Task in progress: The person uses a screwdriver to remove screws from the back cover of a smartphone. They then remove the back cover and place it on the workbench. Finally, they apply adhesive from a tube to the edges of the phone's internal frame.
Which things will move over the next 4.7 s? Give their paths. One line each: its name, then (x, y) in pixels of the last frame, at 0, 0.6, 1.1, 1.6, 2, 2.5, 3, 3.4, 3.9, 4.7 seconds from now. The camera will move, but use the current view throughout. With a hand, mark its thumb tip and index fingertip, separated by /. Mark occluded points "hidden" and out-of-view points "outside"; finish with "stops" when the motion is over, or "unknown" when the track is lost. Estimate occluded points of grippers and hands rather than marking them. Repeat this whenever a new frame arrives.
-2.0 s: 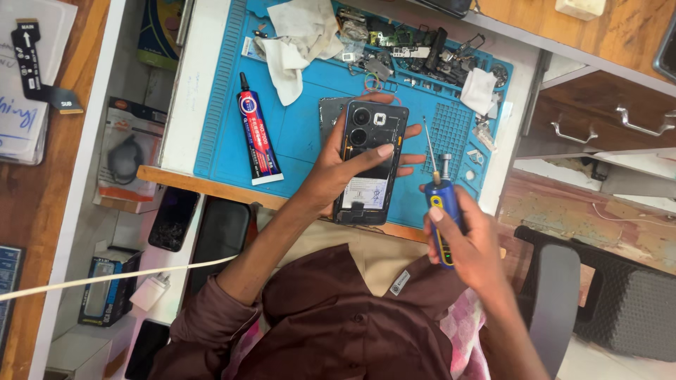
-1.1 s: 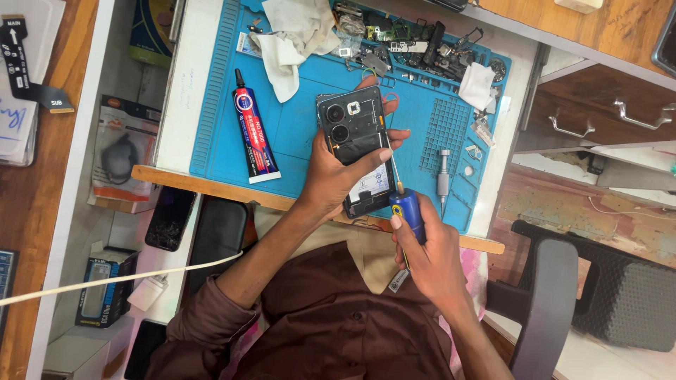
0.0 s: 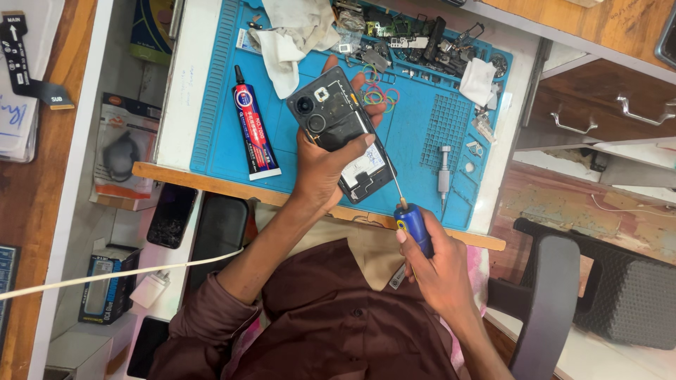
black smartphone with exposed internals: (341, 135) (328, 128) (324, 125) (327, 148) (325, 148) (328, 147) (334, 150) (336, 148) (339, 142) (357, 162)
blue and yellow electric screwdriver tool: (414, 232) (416, 236) (403, 236) (398, 230) (401, 242) (400, 231) (401, 227) (405, 231) (440, 223) (433, 210)
left hand: (373, 144)/(332, 64) (359, 127)/(334, 74) (360, 137)/(312, 72) (368, 153)/(362, 119) (367, 147)/(358, 117) (369, 152)/(361, 121) (372, 155)/(368, 122) (375, 155)/(356, 90) (364, 149)/(338, 89) (367, 173)/(397, 129)
right hand: (399, 231)/(401, 212) (402, 238)/(403, 216) (397, 228)/(386, 208) (397, 215)/(378, 202) (397, 231)/(382, 219) (395, 219)/(382, 205) (398, 213)/(382, 199) (401, 217)/(387, 200) (426, 221)/(423, 196) (416, 213)/(427, 187)

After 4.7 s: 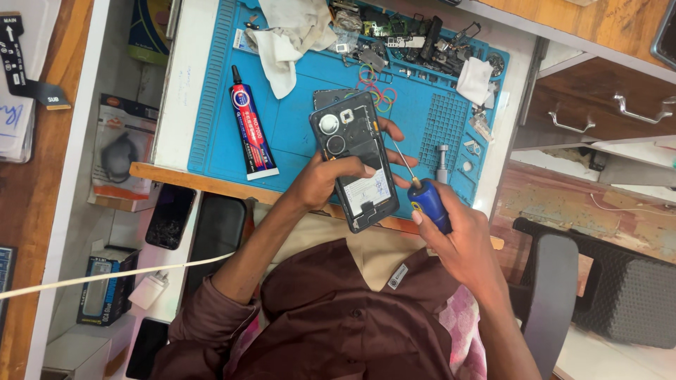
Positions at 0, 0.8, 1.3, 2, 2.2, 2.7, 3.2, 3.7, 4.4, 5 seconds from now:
black smartphone with exposed internals: (355, 161) (360, 169) (365, 171) (366, 178) (362, 183) (364, 183) (362, 176) (360, 179) (361, 177) (360, 173)
blue and yellow electric screwdriver tool: (431, 209) (424, 210) (424, 211) (433, 211) (446, 204) (424, 213) (450, 212) (427, 210) (412, 223) (383, 229)
left hand: (365, 172)/(395, 128) (371, 161)/(399, 131) (374, 163)/(401, 135) (375, 170)/(392, 95) (343, 116)/(412, 114) (335, 118)/(404, 124) (326, 104)/(405, 114) (342, 109)/(404, 118) (342, 116)/(391, 122) (327, 118)/(381, 113)
right hand: (414, 212)/(425, 186) (409, 213)/(414, 189) (408, 212)/(414, 190) (417, 212)/(423, 185) (426, 208)/(440, 175) (406, 221)/(417, 185) (433, 208)/(436, 189) (409, 216)/(424, 182) (395, 228)/(404, 206) (366, 231)/(373, 211)

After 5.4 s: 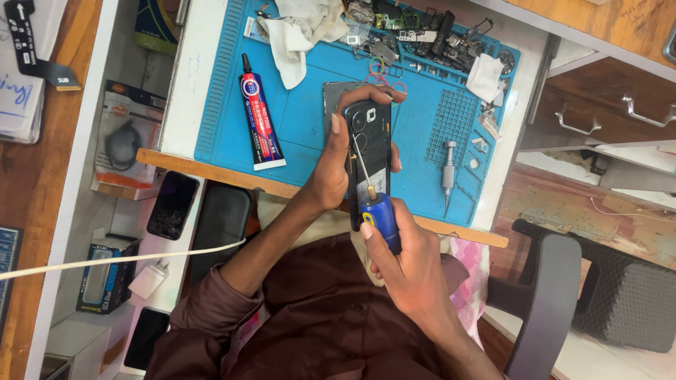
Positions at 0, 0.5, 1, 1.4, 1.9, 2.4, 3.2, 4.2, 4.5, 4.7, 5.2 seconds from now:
black smartphone with exposed internals: (370, 158) (373, 144) (375, 147) (370, 149) (376, 173) (379, 172) (379, 187) (375, 180) (376, 183) stops
blue and yellow electric screwdriver tool: (380, 222) (379, 226) (396, 246) (376, 250) (440, 214) (429, 215) (462, 204) (476, 208) (488, 209) (471, 209) (471, 210)
left hand: (329, 115)/(382, 105) (333, 137)/(367, 113) (338, 171)/(361, 122) (321, 158)/(362, 106) (351, 121)/(402, 105) (386, 140)/(406, 103) (400, 156)/(422, 137) (396, 142)/(420, 127) (392, 139)/(421, 134) (381, 119)/(431, 138) (376, 113)/(429, 132)
right hand: (364, 224)/(368, 210) (361, 229)/(366, 209) (385, 249)/(374, 224) (364, 258)/(356, 232) (422, 220)/(433, 197) (412, 220)/(415, 205) (444, 214)/(455, 184) (457, 215)/(468, 189) (468, 214)/(480, 185) (453, 217)/(466, 186) (454, 221)/(469, 185)

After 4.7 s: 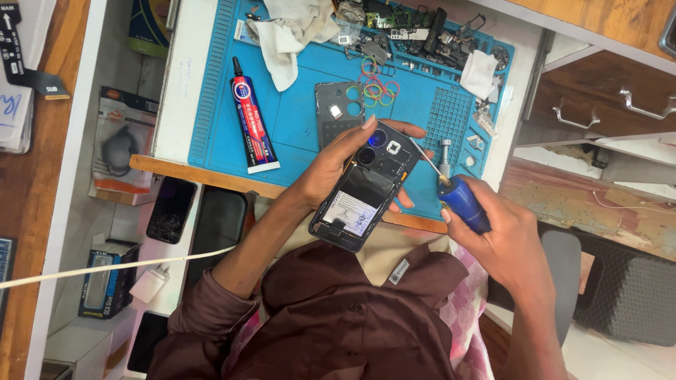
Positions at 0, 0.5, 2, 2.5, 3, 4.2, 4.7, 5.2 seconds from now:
black smartphone with exposed internals: (365, 186) (363, 183) (357, 174) (361, 167) (361, 162) (363, 154) (362, 150) (352, 145)
blue and yellow electric screwdriver tool: (464, 205) (464, 206) (425, 217) (386, 240) (374, 244) (361, 250) (362, 253) (372, 252)
left hand: (369, 116)/(421, 134) (364, 110)/(419, 128) (354, 107)/(401, 108) (333, 100)/(384, 108) (323, 102)/(372, 103) (310, 117)/(348, 112) (308, 122)/(340, 124) (294, 116)/(331, 119)
right hand: (446, 213)/(458, 182) (448, 217)/(461, 181) (405, 223)/(418, 187) (371, 236)/(369, 231) (362, 237)/(356, 232) (352, 242)/(344, 237) (351, 247)/(344, 238) (363, 242)/(351, 236)

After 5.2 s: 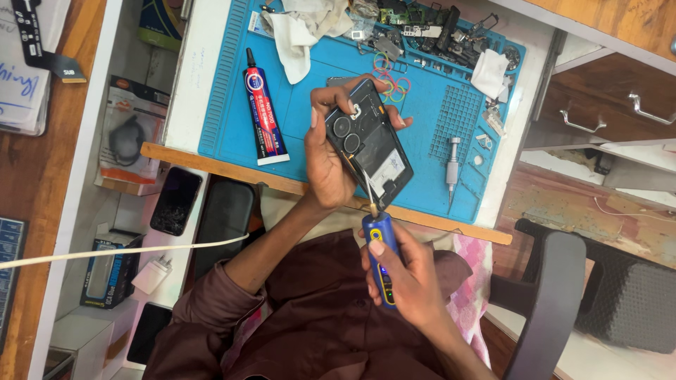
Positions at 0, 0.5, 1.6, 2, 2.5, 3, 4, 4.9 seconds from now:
black smartphone with exposed internals: (370, 144) (371, 147) (369, 181) (368, 181) (368, 178) (368, 179) (366, 180) (374, 181)
blue and yellow electric screwdriver tool: (382, 251) (378, 255) (418, 229) (410, 226) (408, 229) (415, 230) (433, 224) (424, 243)
left hand: (313, 113)/(349, 117) (315, 103)/(351, 113) (369, 106)/(400, 128) (370, 106)/(397, 130) (369, 104)/(395, 126) (371, 104)/(397, 128) (369, 104)/(397, 128) (358, 100)/(410, 129)
right hand: (373, 242)/(360, 235) (369, 243)/(356, 240) (403, 233)/(410, 223) (395, 230)/(400, 226) (393, 231)/(397, 225) (398, 234)/(403, 228) (416, 232)/(425, 213) (402, 246)/(404, 239)

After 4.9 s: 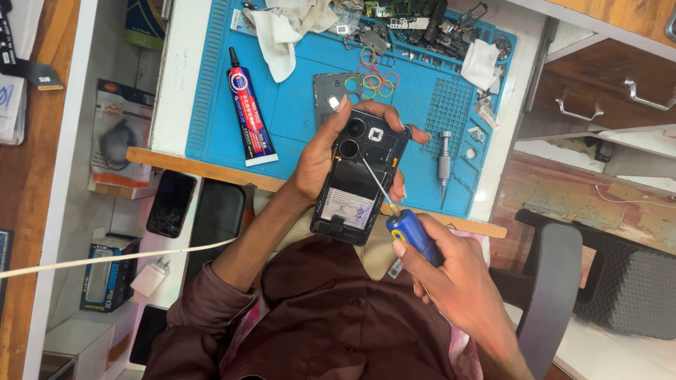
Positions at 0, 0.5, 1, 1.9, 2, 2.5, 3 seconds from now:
black smartphone with exposed internals: (360, 177) (359, 179) (357, 162) (349, 158) stops
blue and yellow electric screwdriver tool: (415, 239) (398, 245) (400, 244) (397, 237) (398, 238) (390, 243) (384, 241)
left hand: (341, 96)/(394, 124) (341, 98)/(393, 129) (328, 100)/(368, 107) (310, 103)/(344, 106) (308, 104)/(342, 105) (303, 103)/(342, 106) (307, 108)/(343, 108)
right hand: (393, 243)/(396, 235) (383, 251)/(383, 246) (384, 246)/(382, 236) (382, 239)/(377, 226) (385, 243)/(381, 223) (375, 247)/(374, 240) (369, 245)/(366, 225)

